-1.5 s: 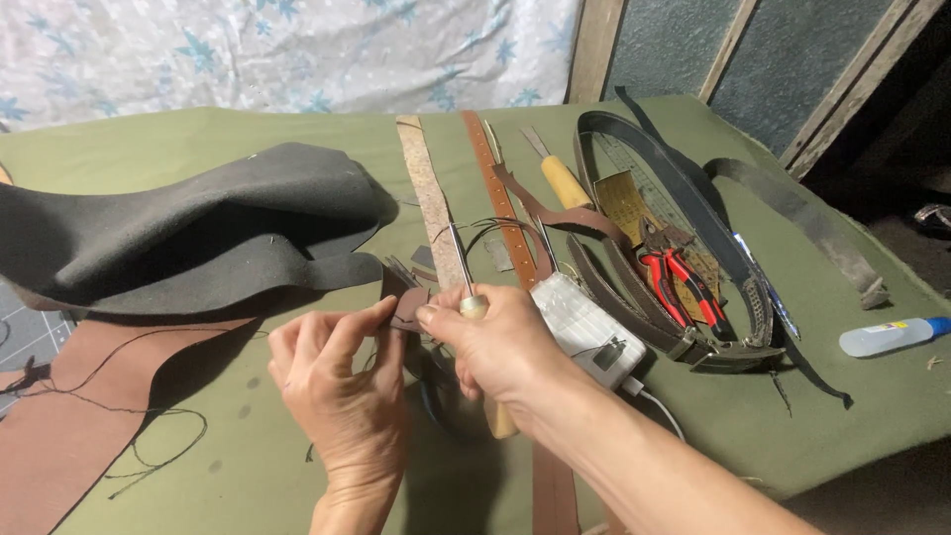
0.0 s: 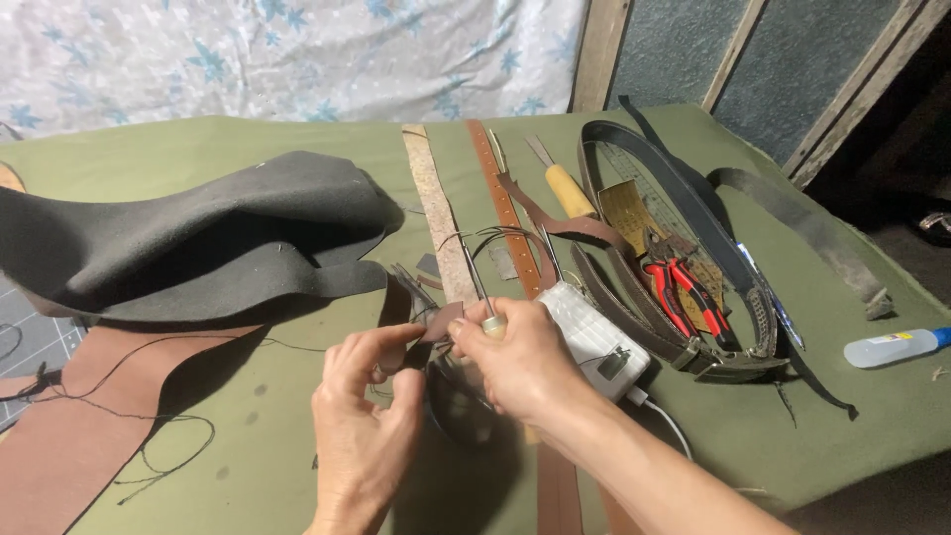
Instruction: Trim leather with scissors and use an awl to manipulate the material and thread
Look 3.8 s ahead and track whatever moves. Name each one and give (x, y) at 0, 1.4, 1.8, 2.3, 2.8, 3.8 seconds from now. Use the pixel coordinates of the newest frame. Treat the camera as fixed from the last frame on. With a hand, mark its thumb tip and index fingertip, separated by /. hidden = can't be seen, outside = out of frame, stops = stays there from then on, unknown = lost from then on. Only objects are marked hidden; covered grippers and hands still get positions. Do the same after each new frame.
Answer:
small brown leather piece: (441, 321) (444, 319) (442, 322) (440, 324) (441, 324) (402, 248)
dark sewing thread: (305, 348) (291, 347) (295, 347) (292, 347) (292, 347) (393, 329)
left hand: (401, 379)/(428, 337) (416, 338)/(425, 325) (405, 348)/(427, 342) (417, 341)/(421, 333) (402, 348)/(426, 346) (394, 250)/(398, 247)
right hand: (453, 323)/(464, 335) (457, 320)/(463, 333) (449, 322)/(463, 340) (450, 321)/(466, 341) (450, 325)/(462, 343) (456, 303)/(453, 314)

